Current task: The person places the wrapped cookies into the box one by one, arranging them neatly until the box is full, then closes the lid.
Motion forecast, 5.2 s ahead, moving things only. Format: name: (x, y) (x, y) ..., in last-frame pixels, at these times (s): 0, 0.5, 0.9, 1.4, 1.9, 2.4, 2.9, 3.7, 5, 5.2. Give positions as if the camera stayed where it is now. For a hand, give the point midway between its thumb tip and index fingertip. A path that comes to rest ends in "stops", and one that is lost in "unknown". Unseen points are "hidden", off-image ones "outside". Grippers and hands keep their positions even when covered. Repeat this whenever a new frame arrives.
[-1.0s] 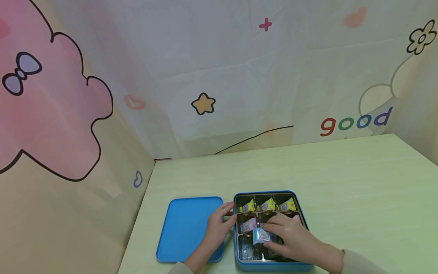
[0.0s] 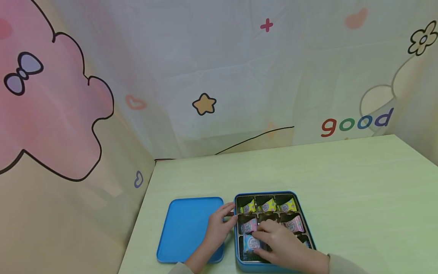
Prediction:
right hand: (252, 236) (250, 239) (249, 241) (249, 241) (249, 242) (248, 240) (247, 237) (240, 227) (223, 209) (221, 209)

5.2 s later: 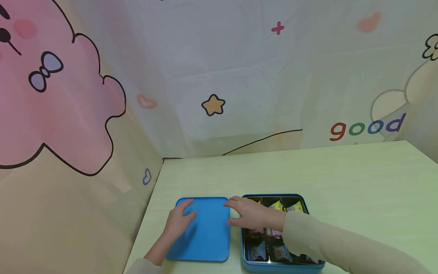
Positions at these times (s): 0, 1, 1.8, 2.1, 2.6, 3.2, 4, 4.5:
left hand: (198, 201) (188, 205) (184, 208) (184, 208) (181, 207) (176, 207) (172, 205) (169, 206)
right hand: (227, 208) (217, 211) (215, 212) (215, 212) (215, 210) (217, 206) (223, 197) (225, 196)

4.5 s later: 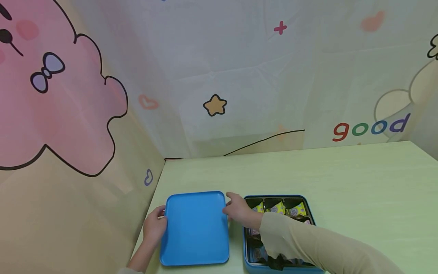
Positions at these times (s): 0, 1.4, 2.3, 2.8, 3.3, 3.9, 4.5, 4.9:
blue square lid: (196, 228) (197, 217) (201, 204) (203, 197) (205, 190) (207, 181) (215, 176) (219, 176)
left hand: (170, 206) (171, 196) (173, 184) (175, 179) (177, 176) (179, 172) (186, 169) (191, 169)
right hand: (227, 197) (227, 186) (231, 175) (234, 170) (236, 165) (239, 159) (246, 155) (251, 155)

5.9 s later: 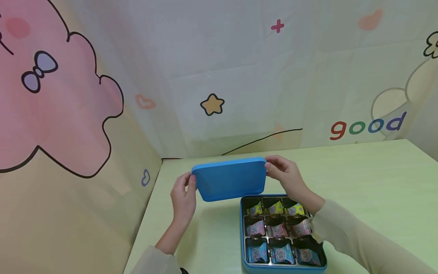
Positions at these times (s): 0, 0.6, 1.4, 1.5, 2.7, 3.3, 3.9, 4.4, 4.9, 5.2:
blue square lid: (230, 179) (240, 182) (248, 186) (249, 186) (265, 193) (269, 198) (271, 203) (272, 206) (274, 208) (275, 211)
left hand: (199, 172) (209, 176) (217, 184) (218, 184) (232, 193) (238, 200) (245, 205) (251, 207) (255, 211) (257, 213)
right hand: (264, 160) (274, 166) (283, 173) (284, 173) (294, 182) (293, 191) (292, 196) (293, 200) (294, 204) (294, 207)

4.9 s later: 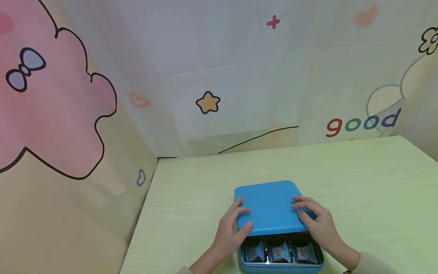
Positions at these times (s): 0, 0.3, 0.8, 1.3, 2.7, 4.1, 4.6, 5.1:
blue square lid: (271, 207) (272, 210) (273, 212) (273, 215) (275, 215) (276, 223) (277, 227) (277, 229)
left hand: (251, 210) (254, 212) (255, 217) (255, 220) (249, 208) (250, 216) (251, 219) (253, 223)
right hand: (291, 203) (291, 205) (289, 208) (289, 211) (292, 194) (294, 201) (295, 204) (294, 206)

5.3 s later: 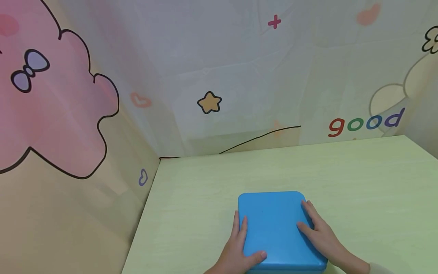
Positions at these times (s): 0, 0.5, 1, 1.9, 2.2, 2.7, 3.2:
blue square lid: (279, 228) (276, 221) (273, 212) (271, 206) stops
blue compartmented cookie box: (279, 235) (276, 228) (273, 219) (271, 212) stops

